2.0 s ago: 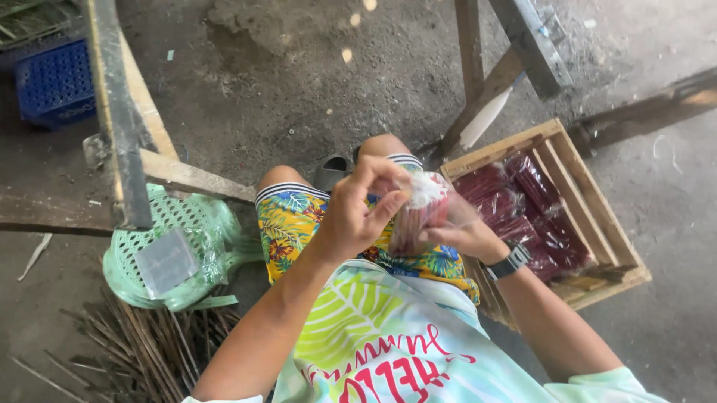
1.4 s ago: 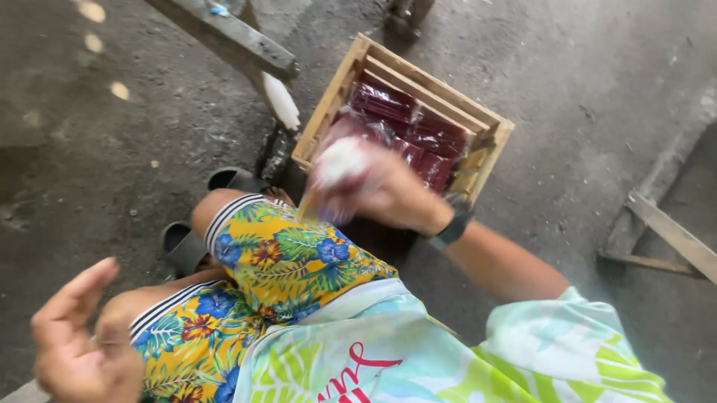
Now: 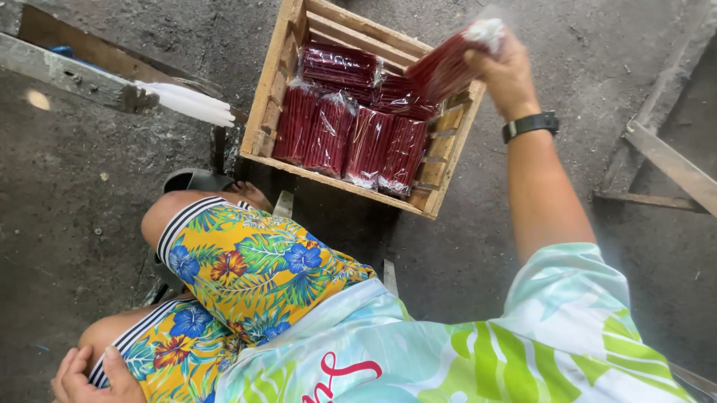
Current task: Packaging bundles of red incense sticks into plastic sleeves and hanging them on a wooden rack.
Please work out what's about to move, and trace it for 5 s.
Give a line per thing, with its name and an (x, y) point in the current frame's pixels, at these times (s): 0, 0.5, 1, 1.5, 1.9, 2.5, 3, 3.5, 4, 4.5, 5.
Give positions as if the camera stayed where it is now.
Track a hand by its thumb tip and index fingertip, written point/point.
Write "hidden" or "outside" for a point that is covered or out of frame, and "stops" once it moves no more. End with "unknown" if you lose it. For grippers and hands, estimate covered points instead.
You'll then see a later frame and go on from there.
plastic-wrapped pack of red sticks: (450, 65) (425, 110) (407, 153) stops
left hand: (106, 346)/(88, 353) (111, 341)/(92, 344) (104, 347)/(88, 349) outside outside outside outside outside outside outside outside
right hand: (469, 51)/(466, 39) (442, 102)/(433, 86) (407, 199)/(398, 195) (399, 180)/(393, 174) (133, 307)/(134, 295) (126, 327)/(126, 335) outside outside outside outside outside

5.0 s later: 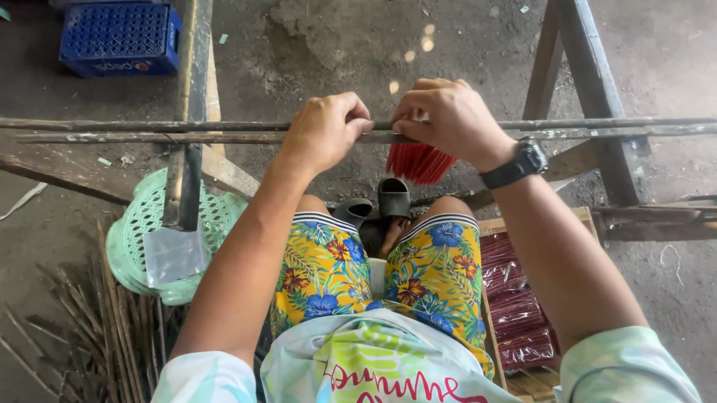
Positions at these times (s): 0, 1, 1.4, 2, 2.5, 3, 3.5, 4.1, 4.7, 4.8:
long thin wooden rod: (364, 137) (365, 139) (363, 141) (370, 138) (359, 135) hidden hidden (386, 126) (375, 131) (375, 131)
dark wooden rod: (358, 125) (364, 120) (362, 123) (375, 119) (358, 117) hidden hidden (373, 111) (366, 113) (366, 113)
bundle of red sticks with white ends: (428, 159) (437, 148) (438, 171) (440, 170) (438, 153) hidden hidden (442, 161) stops
bundle of red sticks with white ends: (401, 157) (418, 133) (417, 163) (423, 159) (420, 139) hidden hidden (425, 151) stops
clear plastic sleeve: hidden hidden hidden hidden hidden hidden (170, 251) (135, 249) (227, 282) (294, 298)
left hand: (372, 126)/(364, 125) (366, 119)/(361, 119) (368, 120)/(359, 121) (369, 120)/(359, 120) (370, 122)/(358, 120) (296, 244)/(295, 247) (175, 263)/(161, 269) (89, 261)/(96, 263) (193, 271)/(207, 287) (268, 277)/(270, 293)
right hand: (397, 124)/(402, 119) (439, 119)/(441, 118) (439, 103)/(446, 112) (459, 104)/(453, 106) (445, 125)/(444, 118) unknown

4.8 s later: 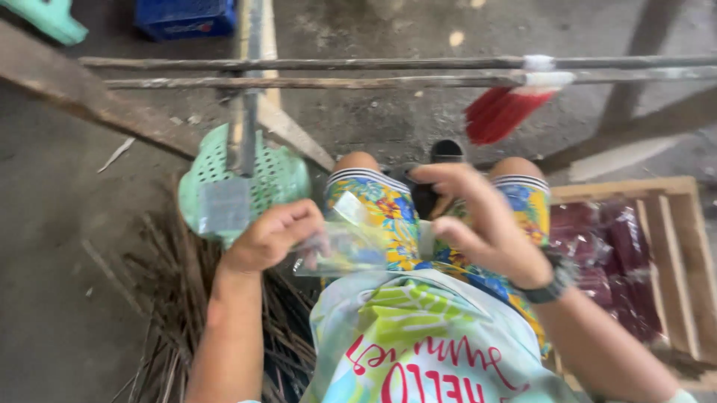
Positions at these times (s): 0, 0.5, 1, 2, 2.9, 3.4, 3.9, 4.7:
bundle of red sticks with white ends: (513, 110) (513, 110) (513, 110) (513, 110) (513, 110) (525, 112) (524, 114) (477, 158)
clear plastic sleeve: (342, 244) (441, 223) (429, 210) (475, 215) (488, 190) (472, 204) (473, 210) (467, 228)
left hand: (318, 222)/(319, 238) (416, 224)/(425, 235) (412, 187)/(417, 198) (488, 255)/(461, 236) (457, 209)/(448, 210) (546, 98)/(526, 87) (566, 92)/(558, 89) (505, 181)/(517, 153)
right hand: (438, 224)/(424, 171) (464, 178)/(458, 181) (469, 209)/(429, 207) (488, 219)/(468, 234) (505, 214)/(507, 209) (488, 223)/(487, 224) (491, 217)/(490, 227) (491, 210)/(488, 214)

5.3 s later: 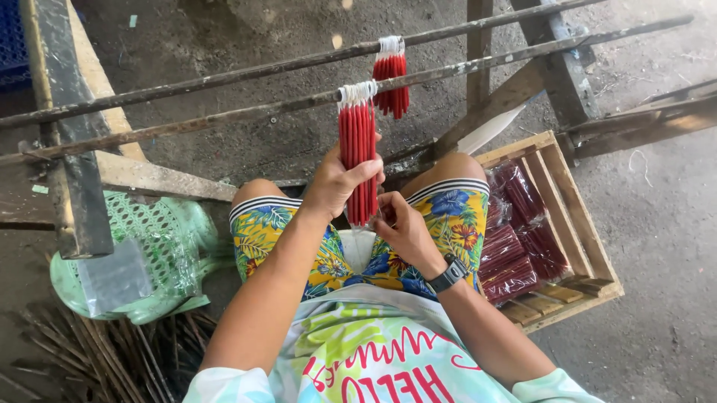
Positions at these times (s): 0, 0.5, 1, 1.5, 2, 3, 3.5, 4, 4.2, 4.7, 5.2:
dark wooden rod: (286, 64) (286, 64) (286, 64) (286, 64) (286, 64) (286, 64) (286, 64) (286, 64) (286, 64) (286, 64) (254, 46)
bundle of red sticks with white ends: (358, 154) (357, 146) (353, 155) (350, 155) (347, 144) (338, 132) (331, 120) (345, 124) (352, 122) (380, 111) (376, 115)
bundle of red sticks with white ends: (391, 81) (391, 81) (391, 81) (391, 81) (391, 81) (391, 81) (391, 81) (391, 81) (391, 81) (391, 81) (340, 77)
clear plastic sleeve: (375, 222) (368, 226) (374, 227) (371, 219) (361, 208) (333, 174) (323, 156) (339, 155) (353, 149) (372, 136) (355, 145)
left hand: (382, 163)/(379, 138) (381, 148)/(374, 125) (376, 159)/(374, 135) (374, 162)/(367, 138) (359, 157)/(357, 137) (306, 159)/(306, 154) (316, 173)/(319, 165) (332, 138)/(331, 120) (346, 136)/(344, 122) (368, 72)/(351, 28) (356, 47)/(354, 51)
right hand: (375, 219)/(376, 209) (368, 219)/(367, 207) (375, 210)/(372, 203) (382, 195)/(378, 189) (363, 193)/(356, 169) (356, 153)/(357, 135) (327, 165)/(323, 141) (336, 170)/(333, 162) (348, 158)/(350, 149) (370, 151)/(375, 149) (372, 160)/(372, 156)

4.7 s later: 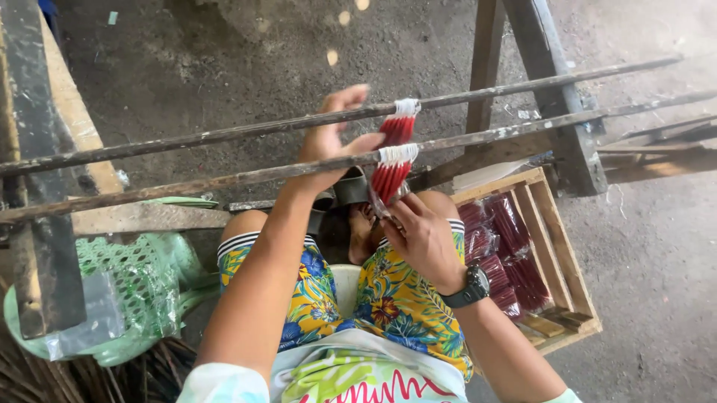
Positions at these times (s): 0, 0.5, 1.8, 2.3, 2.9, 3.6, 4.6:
dark wooden rod: (319, 119) (259, 103) (198, 131) (205, 132) (204, 145) (208, 149) (254, 160)
bundle of red sticks with white ends: (391, 176) (385, 178) (390, 163) (387, 162) (384, 168) (383, 170) (395, 172)
bundle of red sticks with white ends: (398, 124) (346, 126) (328, 162) (326, 164) (325, 170) (326, 172) (366, 171)
clear plastic sleeve: (382, 203) (363, 208) (370, 216) (371, 217) (368, 217) (366, 220) (367, 225)
left hand: (383, 141)/(368, 93) (371, 111)/(368, 114) (335, 142)/(321, 137) (331, 142)/(318, 138) (338, 156)/(320, 141) (346, 156)/(332, 156) (349, 223)/(341, 196)
right hand: (379, 218)/(384, 215) (380, 226)/(380, 221) (369, 238)/(359, 214) (370, 249)/(354, 210) (364, 242)/(352, 215) (378, 237)/(358, 216) (375, 213)/(373, 212)

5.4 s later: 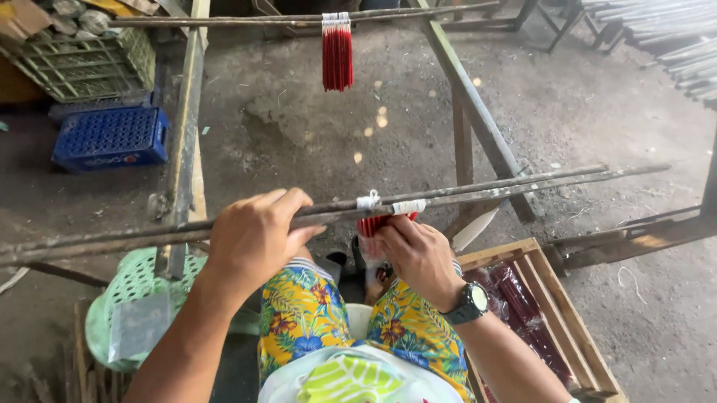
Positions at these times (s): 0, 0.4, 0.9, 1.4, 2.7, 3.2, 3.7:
long thin wooden rod: (319, 218) (297, 293) (303, 318) (316, 366) (285, 376) (282, 381) (289, 379)
dark wooden rod: (274, 215) (248, 319) (259, 345) (270, 377) (244, 385) (233, 395) (234, 388)
bundle of red sticks with white ends: (403, 216) (371, 294) (380, 322) (380, 382) hidden hidden hidden
bundle of red sticks with white ends: (371, 221) (340, 306) (337, 332) (354, 371) (342, 365) (341, 360) hidden
clear plastic sleeve: (374, 251) (361, 345) (345, 360) hidden hidden hidden hidden
left hand: (316, 235)/(306, 211) (283, 328)/(267, 313) (283, 354)/(263, 346) (298, 394)/(287, 364) outside/(226, 370) (204, 396)/outside (212, 397)/(193, 400)
right hand: (382, 241)/(380, 242) (370, 329)/(367, 325) (373, 344)/(362, 342) outside/(372, 382) (341, 383)/(341, 349) (354, 379)/(345, 346) (351, 367)/(354, 351)

